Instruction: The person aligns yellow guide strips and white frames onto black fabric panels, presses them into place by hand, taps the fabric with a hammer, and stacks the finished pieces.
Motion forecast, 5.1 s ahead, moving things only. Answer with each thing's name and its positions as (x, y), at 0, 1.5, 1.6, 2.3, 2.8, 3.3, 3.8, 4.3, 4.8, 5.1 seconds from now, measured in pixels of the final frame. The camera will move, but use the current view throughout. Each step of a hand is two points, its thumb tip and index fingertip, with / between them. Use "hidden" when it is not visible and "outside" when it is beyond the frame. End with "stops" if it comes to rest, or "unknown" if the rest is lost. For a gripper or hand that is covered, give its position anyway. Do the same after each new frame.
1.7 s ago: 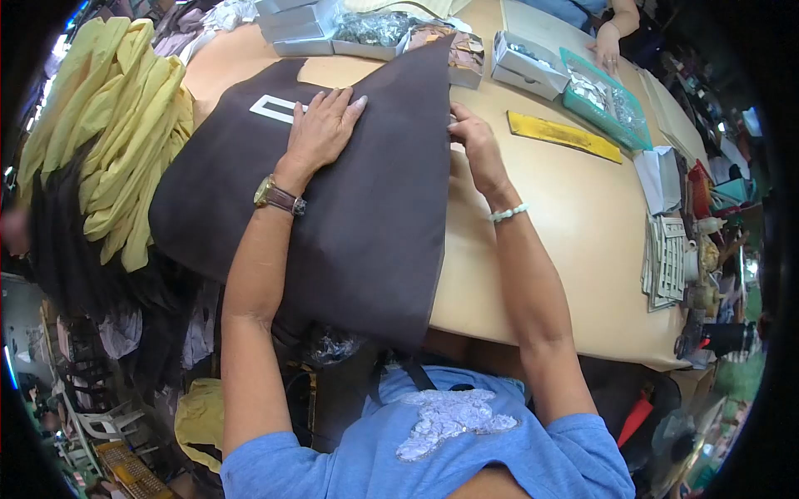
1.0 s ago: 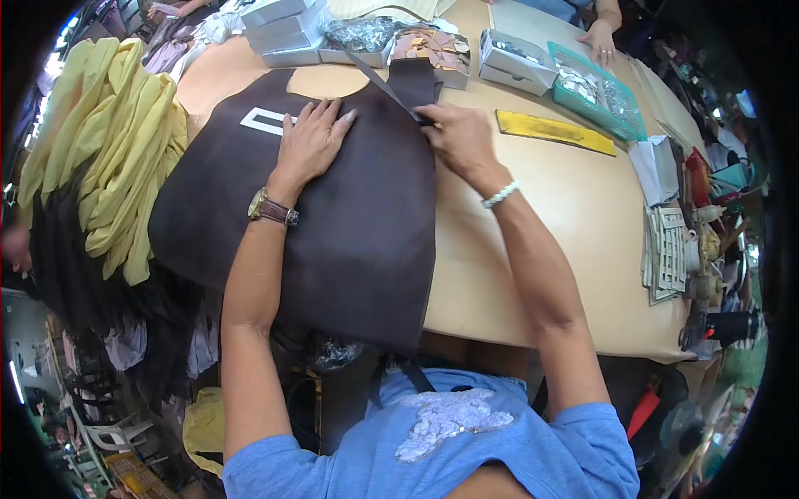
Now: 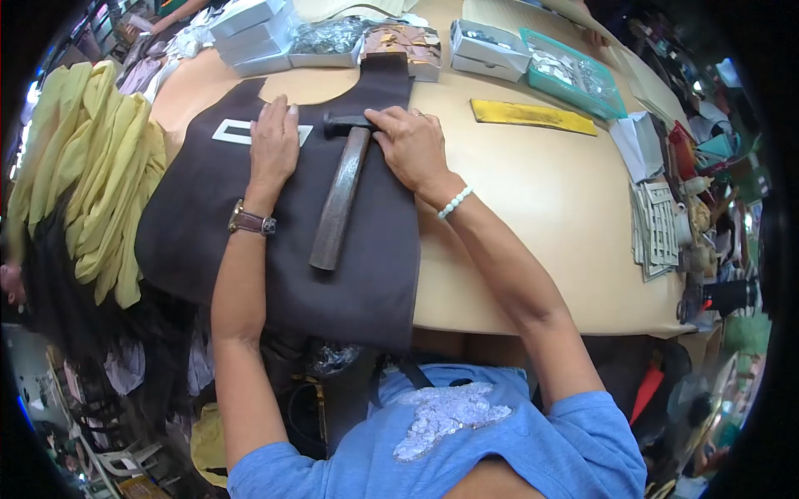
black fabric panel: hidden (631, 377) (659, 374) (569, 239) (545, 263) (531, 269) stops
yellow guide strip: (533, 116) (533, 116) (533, 116) (533, 116) (533, 116) (533, 116) (533, 116) (534, 116) (566, 104) (546, 224)
left hand: (294, 111)/(288, 99) (470, 183)/(472, 134) (523, 233)/(520, 180) (527, 216)/(517, 191) (472, 268)/(465, 208) (532, 316)/(522, 266) (549, 331)/(550, 262) (549, 336)/(549, 265) (548, 315)/(549, 265) (547, 316)/(550, 266)
right hand: (377, 134)/(367, 116) (667, 381)/(660, 372) (692, 381)/(692, 364) (587, 185)/(604, 161) (586, 311)/(617, 289) (584, 268)/(609, 239) (592, 260)/(614, 229) (539, 115)/(540, 97) (574, 91)/(571, 87) (586, 191)/(583, 181)

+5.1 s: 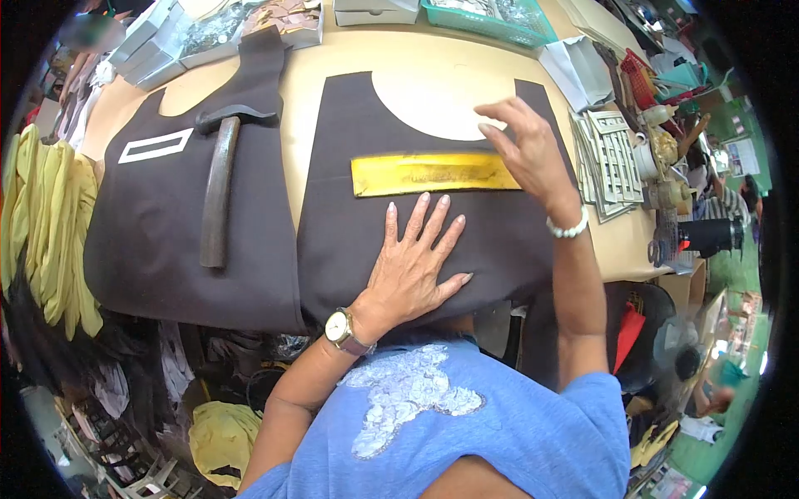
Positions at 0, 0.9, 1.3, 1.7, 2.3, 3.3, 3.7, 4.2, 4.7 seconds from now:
yellow guide strip: (443, 172) (459, 173) (457, 162) (453, 159) stops
left hand: (465, 277)/(461, 219) (381, 208)/(346, 166) (385, 211)/(366, 172) (384, 208)/(365, 169) unknown
right hand: (489, 124)/(486, 113) (549, 197)/(560, 178) (549, 197)/(555, 178) (545, 199)/(547, 179) (542, 198)/(546, 180) (541, 199)/(547, 180) stops

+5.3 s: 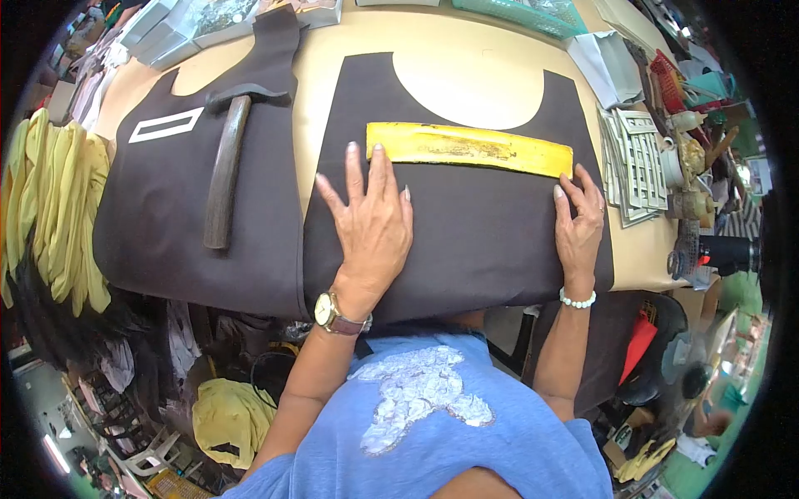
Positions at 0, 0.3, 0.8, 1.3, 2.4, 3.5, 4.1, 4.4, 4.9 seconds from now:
left hand: (401, 195)/(385, 156) (407, 186)/(409, 155) (424, 163)/(422, 159) (415, 139)/(415, 144) (404, 143)/(415, 139) (407, 149)/(419, 138) (411, 169)/(418, 138) stops
right hand: (561, 192)/(566, 175) (547, 178)/(556, 163) (639, 152)/(639, 147) (626, 124)/(628, 113) (622, 116)/(625, 116) (539, 182)/(540, 171) (536, 179)/(538, 170) (537, 177)/(538, 169) (542, 196)/(556, 182)

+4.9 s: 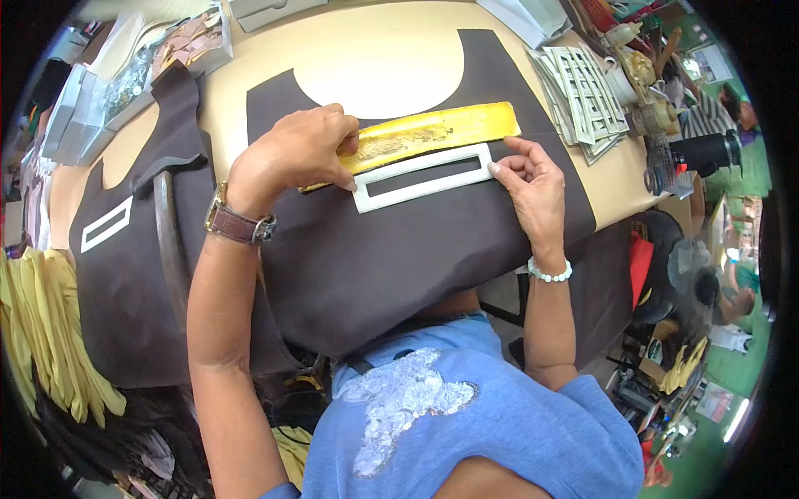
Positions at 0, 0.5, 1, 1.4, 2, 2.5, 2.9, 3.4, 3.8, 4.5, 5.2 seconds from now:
black fabric panel: (418, 212) (418, 212) (418, 212) (418, 212) (418, 212) (418, 212) (418, 212) (418, 212) (418, 212) (418, 212) (271, 416)
white rectangular frame: (423, 177) (421, 178) (418, 176) (420, 168) (427, 168) (420, 172) (420, 170) (420, 170) (420, 170) (420, 170) (240, 434)
left hand: (348, 183)/(340, 147) (349, 186)/(342, 146) (349, 184)/(344, 148) (346, 214)/(364, 201) (320, 225)/(367, 191) (320, 224)/(363, 193) (317, 229)/(364, 194) (321, 228)/(366, 196) (317, 251)/(334, 215) (307, 217)/(269, 191) (179, 496)/(165, 483)
right hand: (492, 165)/(504, 143) (490, 164)/(504, 144) (490, 167)/(492, 158) (501, 179)/(488, 163) (382, 208)/(365, 169) (496, 168)/(489, 136) (511, 152)/(504, 129) (463, 208)/(462, 187) (521, 179)/(521, 166) (462, 59)/(479, 39) (399, 408)/(374, 350)

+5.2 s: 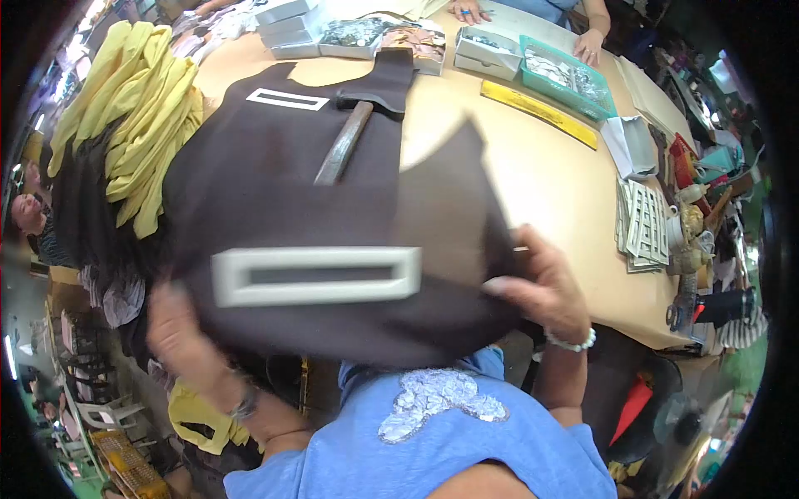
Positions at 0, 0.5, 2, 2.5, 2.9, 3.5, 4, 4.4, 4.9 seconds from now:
hammer: (343, 145) hidden hidden hidden (402, 117) (454, 140) (329, 137) (334, 131) (334, 131)
black fabric panel: (337, 293) (175, 227) (296, 161) (303, 158) stops
white rectangular frame: (317, 276) (77, 126) (286, 103) stops
right hand: (488, 287)/(490, 246) (196, 225)/(209, 105) (379, 120)/(394, 97) (395, 107)/(402, 95) (399, 122)/(401, 109) (491, 107)/(495, 102) (372, 101)/(377, 100) (432, 198)/(454, 163) (605, 333)/(616, 336)

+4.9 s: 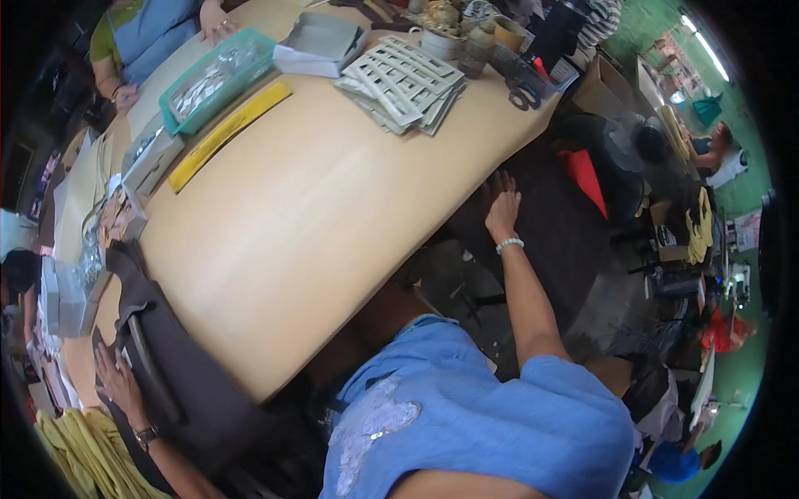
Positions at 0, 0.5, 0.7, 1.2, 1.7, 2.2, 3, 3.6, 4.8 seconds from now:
black fabric panel: (539, 231) (544, 231) (526, 212) (328, 186) (296, 238) (313, 241) (318, 251) stops
yellow guide strip: (227, 130) (227, 130) (227, 130) (227, 130) (227, 130) (227, 130) (224, 134) (185, 107) (271, 215)
left hand: (115, 354)/(100, 341) (198, 310)/(168, 285) (211, 321)/(179, 290) (257, 272)/(241, 253) (221, 339)/(166, 333) (349, 299)/(300, 272) (352, 305)/(303, 278) (353, 306)/(309, 280) (230, 292)/(204, 281)
right hand: (485, 185)/(498, 172) (517, 172)/(510, 182) (581, 165)/(567, 159) (162, 151)/(158, 145) (325, 230)/(332, 172) (360, 229)/(376, 180) (255, 97)/(240, 85) (170, 111)/(164, 104) (344, 172)/(335, 149)

